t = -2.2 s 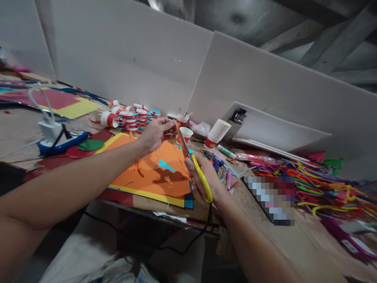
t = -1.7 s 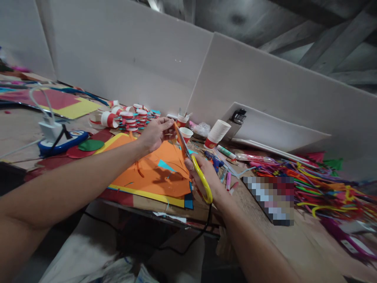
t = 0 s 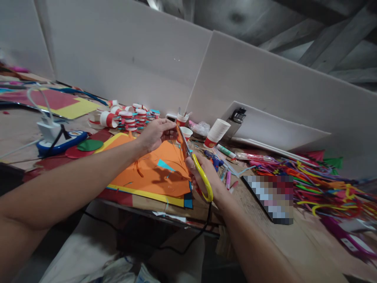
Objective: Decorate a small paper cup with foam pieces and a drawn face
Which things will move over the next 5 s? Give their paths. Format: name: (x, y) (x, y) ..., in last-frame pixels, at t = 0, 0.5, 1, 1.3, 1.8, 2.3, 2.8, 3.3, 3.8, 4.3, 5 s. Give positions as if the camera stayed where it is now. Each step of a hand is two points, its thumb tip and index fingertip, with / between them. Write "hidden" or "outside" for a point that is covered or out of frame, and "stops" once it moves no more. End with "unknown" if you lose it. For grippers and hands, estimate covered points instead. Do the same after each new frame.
scissors with yellow and red handles: (194, 162) (194, 162) (194, 162) (194, 162) (195, 162) (196, 161) (199, 169) (203, 155) stops
long orange foam strip: (179, 133) (180, 133) (179, 134) (180, 134) (180, 135) (174, 132) (163, 126) (162, 129) (161, 130) (170, 139) (189, 143)
left hand: (178, 124)/(176, 127) (178, 125)/(176, 127) (179, 125)/(177, 128) (179, 125)/(177, 128) (179, 126)/(177, 129) (169, 122)/(169, 124) (161, 114)/(162, 115) (159, 114)/(159, 116) (158, 116)/(159, 117) (162, 117)/(163, 119) (184, 138)/(184, 153)
right hand: (184, 158)/(191, 167) (183, 158)/(191, 168) (183, 160)/(190, 169) (183, 158)/(191, 168) (184, 159)/(190, 169) (186, 161)/(190, 167) (194, 166)/(199, 164) (186, 158)/(187, 159) (174, 149)/(175, 152) (171, 140)/(175, 145) (189, 137)/(190, 141)

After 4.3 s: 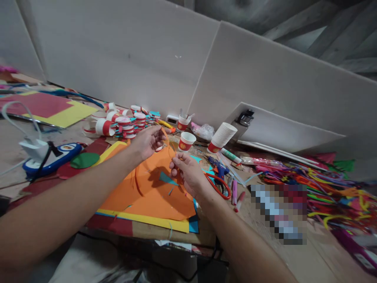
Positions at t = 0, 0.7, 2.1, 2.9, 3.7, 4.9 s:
long orange foam strip: (171, 152) (195, 152) (172, 150) (144, 144) (136, 179) (136, 179)
thin orange foam strip: hidden hidden (177, 177) (180, 158) stops
left hand: (162, 127)/(163, 129) (187, 152)/(187, 167) (176, 149)/(181, 153) (156, 132)/(158, 137) unknown
right hand: (172, 157)/(177, 160) (193, 151)/(194, 155) (168, 170)/(165, 181) (182, 167)/(184, 172) (188, 173)/(189, 174) (187, 173)/(189, 174)

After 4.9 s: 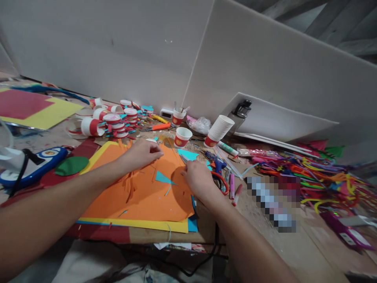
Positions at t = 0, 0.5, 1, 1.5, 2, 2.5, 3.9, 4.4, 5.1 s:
thin orange foam strip: (178, 158) (178, 158) (178, 158) (175, 160) (175, 150) (173, 146) (173, 154) (172, 150) (186, 158)
left hand: (164, 154)/(160, 159) (167, 158)/(164, 161) (168, 163)/(167, 166) (168, 165)/(167, 169) (170, 162)/(166, 167) (177, 136)/(177, 141) (176, 146)/(178, 149) (176, 143)/(175, 150) (185, 156)/(182, 167)
right hand: (185, 171)/(187, 171) (185, 170)/(186, 172) (188, 168)/(189, 169) (185, 168)/(185, 167) (180, 159)/(180, 163) (172, 165)/(176, 158) (177, 171)/(169, 169) (173, 165)/(173, 167) (183, 159)/(188, 158)

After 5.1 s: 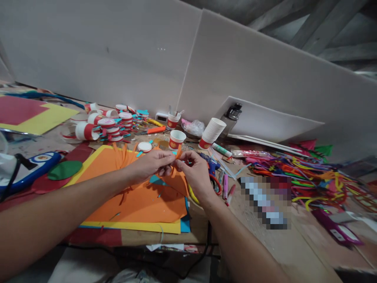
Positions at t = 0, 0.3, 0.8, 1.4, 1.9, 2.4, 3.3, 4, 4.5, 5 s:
thin orange foam strip: (177, 159) (176, 160) (175, 163) (176, 164) (176, 162) (178, 158) (169, 152) (161, 146) (147, 132) (145, 130)
left hand: (177, 158)/(175, 168) (179, 170)/(178, 171) (177, 171)/(177, 175) (180, 167)/(176, 176) (180, 169)/(175, 177) (175, 163)/(173, 170) (165, 138)/(163, 141) (154, 128)/(156, 129) (139, 115)/(139, 116) (138, 115)/(138, 118)
right hand: (175, 160)/(180, 160) (172, 163)/(177, 158) (176, 157)/(176, 160) (177, 157)/(179, 160) (179, 156)/(179, 159) (183, 153)/(184, 154) (173, 162)/(175, 165) (162, 171)/(163, 169) (150, 176)/(151, 177) (151, 175)/(148, 175)

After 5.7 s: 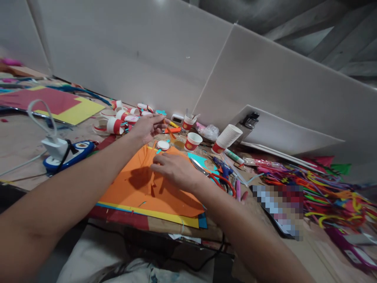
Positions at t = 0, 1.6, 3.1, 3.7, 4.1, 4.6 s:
scissors with yellow and red handles: (213, 177) hidden (213, 156) (201, 161) stops
thin orange foam strip: (168, 129) (182, 162) (191, 171) (189, 158) stops
left hand: (166, 116)/(165, 118) (192, 147)/(187, 151) (201, 165)/(195, 169) (192, 147)/(190, 150) stops

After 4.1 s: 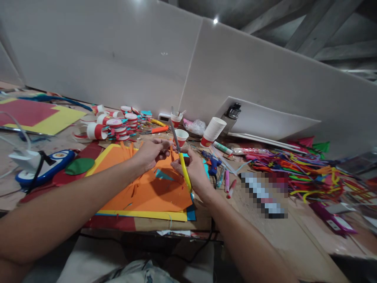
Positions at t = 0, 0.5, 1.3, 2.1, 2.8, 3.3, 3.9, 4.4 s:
scissors with yellow and red handles: (181, 156) (182, 157) (191, 161) (189, 165) (186, 166) (186, 167) (186, 177) (185, 177)
thin orange foam strip: (172, 154) (173, 153) (163, 145) (159, 147) (157, 147) (155, 147) (164, 148) (169, 158)
left hand: (174, 144)/(170, 146) (174, 142)/(171, 145) (167, 130)/(165, 137) (165, 136)/(160, 139) (165, 139)/(161, 145) (164, 140)/(162, 145) (171, 137)/(169, 142) (177, 144)/(174, 149)
right hand: (170, 164)/(176, 152) (171, 164)/(177, 153) (178, 162)/(179, 159) (180, 165)/(178, 171) (177, 166)/(175, 173) (176, 166)/(176, 175) (185, 177)/(187, 174) (170, 154)/(171, 154)

